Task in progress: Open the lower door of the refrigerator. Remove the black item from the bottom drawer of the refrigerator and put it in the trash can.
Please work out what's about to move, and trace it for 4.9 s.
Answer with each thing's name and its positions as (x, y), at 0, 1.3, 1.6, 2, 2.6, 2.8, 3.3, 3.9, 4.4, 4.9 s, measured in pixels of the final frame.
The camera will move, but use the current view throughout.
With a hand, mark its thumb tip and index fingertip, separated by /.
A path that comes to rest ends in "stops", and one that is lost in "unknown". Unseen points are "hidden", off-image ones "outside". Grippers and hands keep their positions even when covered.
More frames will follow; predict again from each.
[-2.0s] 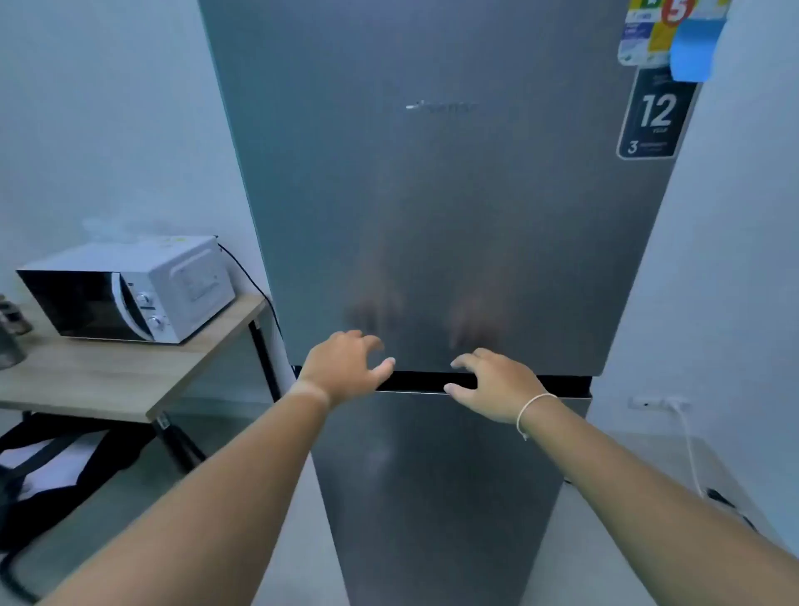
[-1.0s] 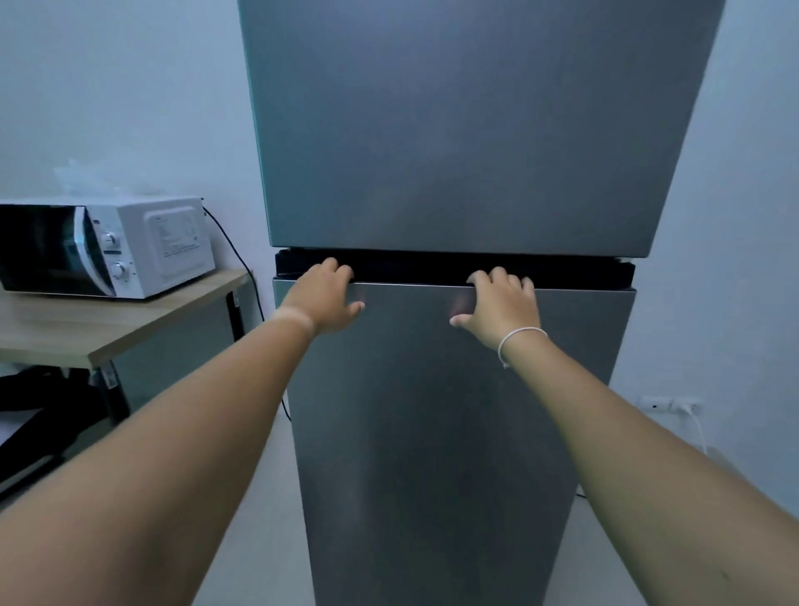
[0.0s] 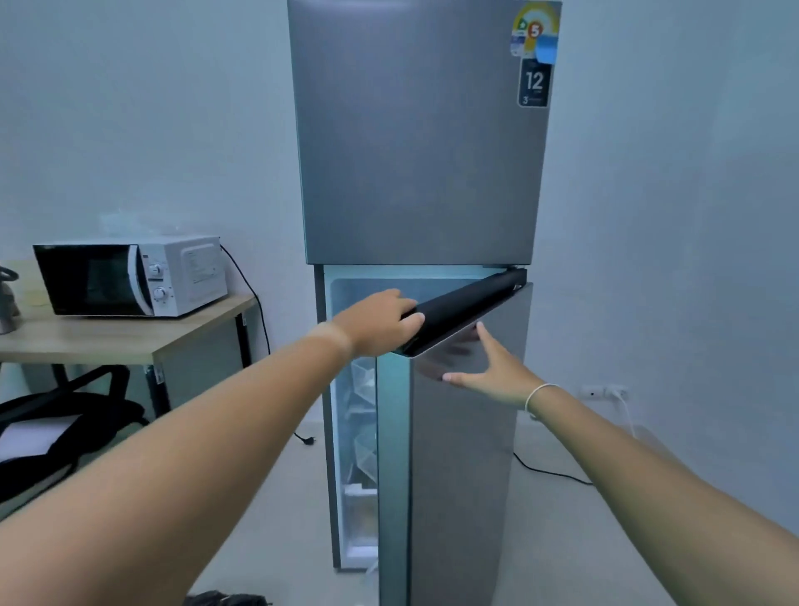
grey lower refrigerator door: (452, 456) (643, 550) (644, 541) (534, 545) stops
left hand: (422, 315)/(417, 324) (613, 449)/(611, 416) (635, 458)/(632, 417) (524, 445)/(521, 416) (405, 470)/(399, 452) (391, 469)/(381, 456) (364, 453)/(356, 447) (369, 458)/(366, 453) (370, 461)/(363, 461) (371, 472)/(373, 470)
right hand: (440, 378)/(479, 321) (737, 399)/(735, 350) (768, 400)/(771, 359) (595, 409)/(583, 370) (445, 479)/(447, 459) (423, 479)/(428, 464) (395, 463)/(403, 453) (389, 459)/(391, 454) (383, 453)/(383, 450) (388, 461)/(389, 457)

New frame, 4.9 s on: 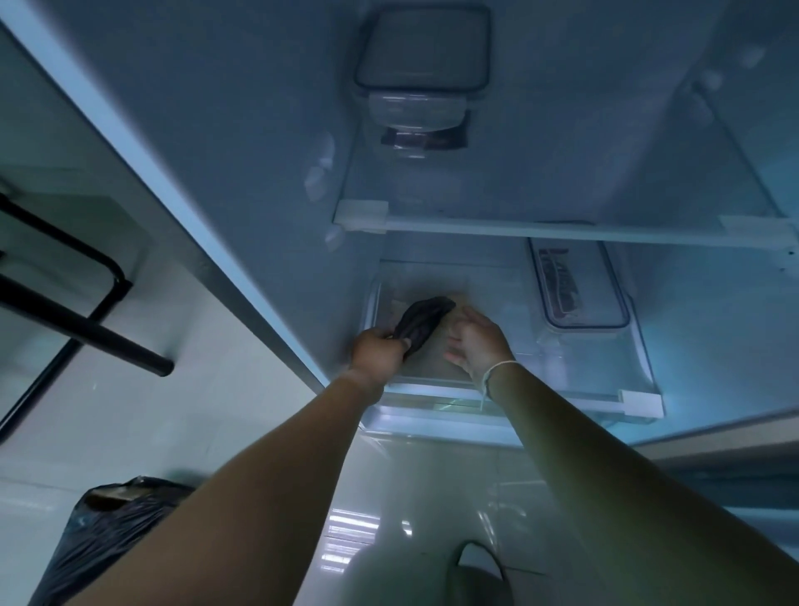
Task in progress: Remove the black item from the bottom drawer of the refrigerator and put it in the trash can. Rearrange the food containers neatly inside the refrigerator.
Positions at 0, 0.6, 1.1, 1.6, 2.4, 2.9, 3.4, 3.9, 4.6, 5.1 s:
black banana-shaped item: (421, 322) (345, 423) (80, 601) outside hidden hidden hidden hidden hidden hidden
clear rectangular food container with label: (577, 282) (577, 282) (577, 282) (577, 282) (577, 282) (577, 282) (577, 282) (580, 282) (573, 306) (586, 345)
left hand: (409, 345)/(416, 342) (309, 447)/(321, 423) outside/(65, 596) outside (364, 484)/(385, 460) (535, 395)/(548, 405) (553, 309)/(530, 310) (559, 298)/(515, 290) (549, 314)/(505, 301) (542, 363)/(539, 351)
right hand: (452, 328)/(453, 308) (394, 408)/(389, 403) (139, 575)/(110, 586) outside/(93, 587) (503, 442)/(488, 415) (630, 407)/(610, 393) (629, 348)/(625, 335) (606, 307)/(630, 298) (590, 322)/(597, 328) (604, 377)/(601, 369)

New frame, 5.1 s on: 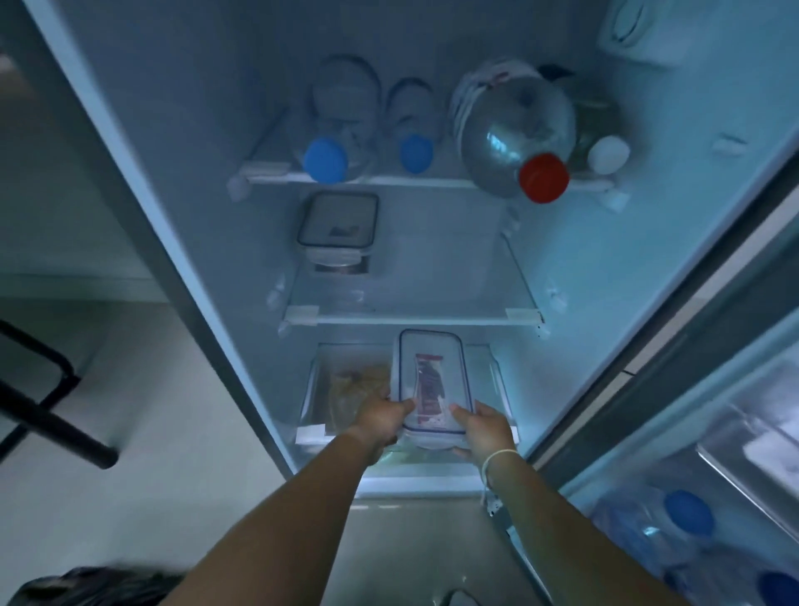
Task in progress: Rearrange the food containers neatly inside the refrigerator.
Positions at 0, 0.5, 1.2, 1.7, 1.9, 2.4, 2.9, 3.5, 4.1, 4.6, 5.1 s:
clear rectangular food container with label: (433, 385) (422, 399) (418, 315) (416, 285) (418, 266) (413, 240) (412, 228) stops
left hand: (413, 400)/(415, 394) (399, 419)/(405, 409) (396, 327)/(370, 318) (366, 280)/(377, 285) (352, 257)/(351, 230) (356, 251)/(355, 223) (357, 251)/(354, 223) (356, 253)/(354, 225) (357, 251)/(355, 224) (361, 250)/(358, 220) (374, 245)/(366, 207)
right hand: (447, 404)/(452, 402) (442, 419)/(442, 423) (445, 332)/(451, 324) (438, 293)/(435, 307) (448, 274)/(446, 288) (433, 246)/(432, 262) (432, 234)/(431, 251) (434, 232)/(433, 248) (433, 233)/(436, 245) (437, 224)/(461, 247) (456, 224)/(479, 241)

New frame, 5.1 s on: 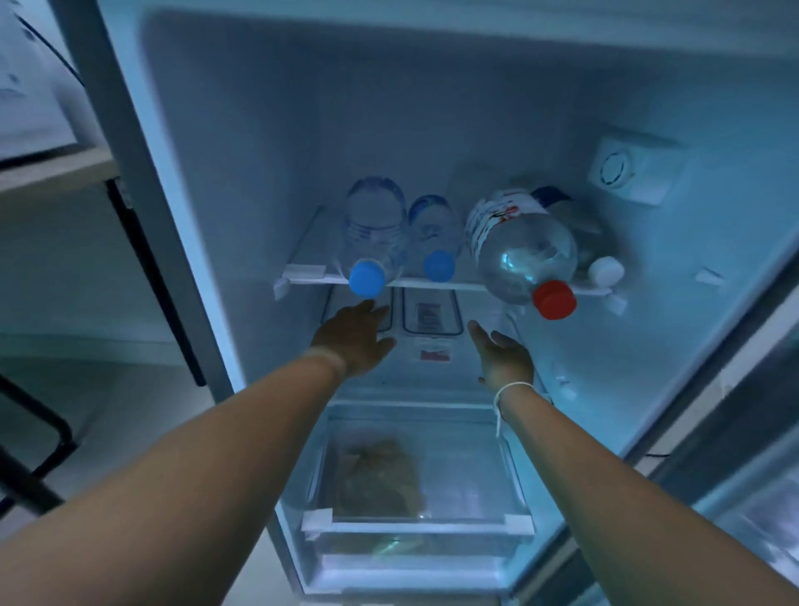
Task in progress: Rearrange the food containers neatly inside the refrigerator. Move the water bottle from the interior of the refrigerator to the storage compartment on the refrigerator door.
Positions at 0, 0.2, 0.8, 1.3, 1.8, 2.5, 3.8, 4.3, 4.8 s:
small water bottle with blue cap and blue label: (433, 236) (433, 236) (433, 236) (433, 236) (427, 226) (421, 235) (472, 308) (562, 464) (586, 557)
larger clear water bottle with blue cap: (372, 234) (372, 234) (372, 234) (376, 231) (369, 238) (351, 238) (381, 235) (428, 237) (428, 229)
left hand: (395, 336)/(388, 300) (399, 346)/(389, 305) (396, 283)/(364, 314) (384, 207)/(368, 175) (400, 205)/(368, 186) (366, 205)/(338, 186) (403, 202)/(377, 188) (460, 223)/(414, 202) (462, 223)/(416, 202)
right hand: (470, 318)/(490, 330) (470, 325)/(489, 331) (459, 303)/(467, 296) (433, 228)/(434, 223) (406, 220)/(432, 202) (391, 220)/(428, 192) (444, 300)/(465, 292) (539, 478)/(568, 399) (560, 575)/(588, 506)

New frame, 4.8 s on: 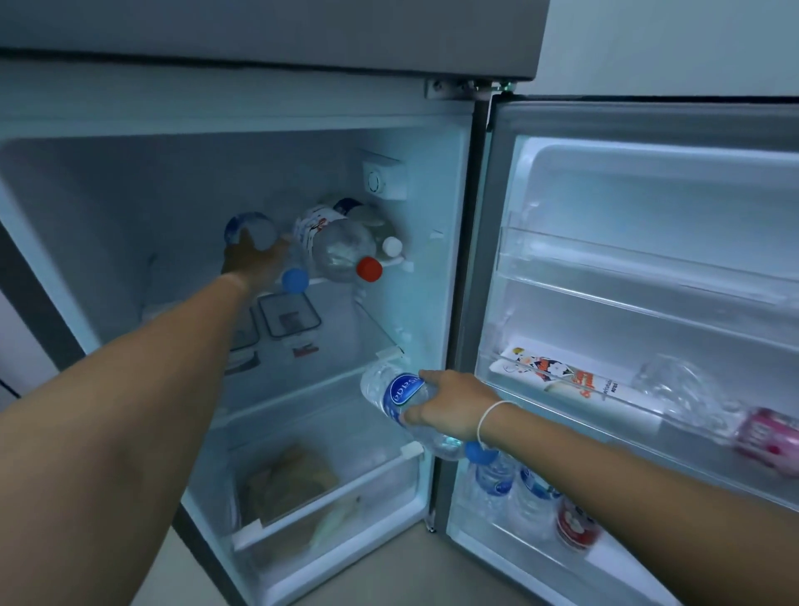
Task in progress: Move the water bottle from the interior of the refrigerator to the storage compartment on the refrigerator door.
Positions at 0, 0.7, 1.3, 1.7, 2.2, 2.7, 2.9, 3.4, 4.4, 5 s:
small water bottle with blue cap and blue label: (421, 409) (482, 454) (649, 570) (702, 598) (697, 597) (666, 566) (658, 549) (648, 531) (659, 536) (659, 536)
larger clear water bottle with blue cap: (263, 249) (265, 250) (280, 258) stops
clear bottle with pink label: (737, 422) (737, 422) (737, 422) (737, 422) (737, 422) (737, 422) (737, 422) (737, 422) (737, 422) (765, 422)
left hand: (286, 237)/(246, 230) (289, 272)/(278, 272) (515, 354)/(495, 317) (608, 392)/(585, 353) (621, 389)/(587, 369) (622, 388)/(587, 370) (623, 388)/(589, 369) (621, 390)/(587, 366) (645, 400)/(589, 364) (640, 406)/(584, 367)
right hand: (400, 412)/(412, 379) (461, 464)/(474, 425) (633, 588)/(636, 535) outside/(695, 580) (671, 587)/(685, 571) (652, 542)/(676, 548) (660, 509)/(677, 519) (654, 474)/(660, 491) (788, 419)/(769, 385) (758, 427)/(772, 423)

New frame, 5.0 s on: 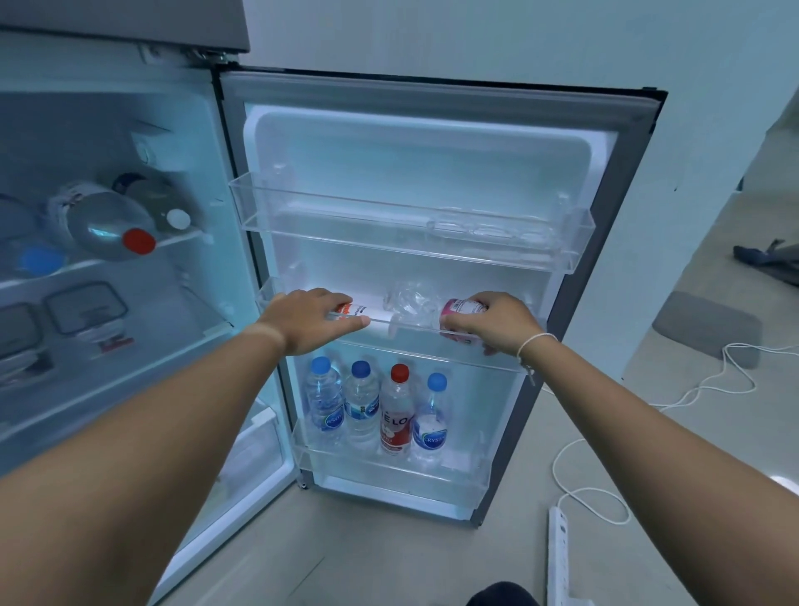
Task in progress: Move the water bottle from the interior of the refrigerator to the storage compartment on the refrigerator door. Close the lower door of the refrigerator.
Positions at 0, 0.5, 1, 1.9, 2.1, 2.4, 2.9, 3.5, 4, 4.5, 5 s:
grey lower refrigerator door: (419, 306) (419, 306) (419, 306) (419, 306) (419, 306) (419, 306) (419, 306) (419, 306) (419, 325) (371, 432) (204, 489)
clear bottle with pink label: (447, 312) (453, 327) (457, 436) (462, 438) (460, 435) (462, 435) (467, 439) (467, 439) (467, 439) hidden hidden
left hand: (366, 318)/(350, 301) (360, 315)/(350, 298) (360, 315)/(352, 300) (360, 314)/(350, 300) (360, 314)/(350, 300) (362, 314)/(350, 299) (365, 315)/(352, 300) (369, 304)/(352, 300) (324, 333)/(312, 316) (173, 374)/(205, 397) unknown
right hand: (440, 316)/(456, 314) (460, 331)/(466, 311) (463, 448)/(457, 400) (467, 440)/(463, 415) (467, 438)/(464, 415) (473, 434)/(466, 403) (533, 406)/(520, 404) (580, 275)/(555, 288) (571, 362)/(545, 369) (486, 425)/(474, 463) (125, 203)/(100, 112)

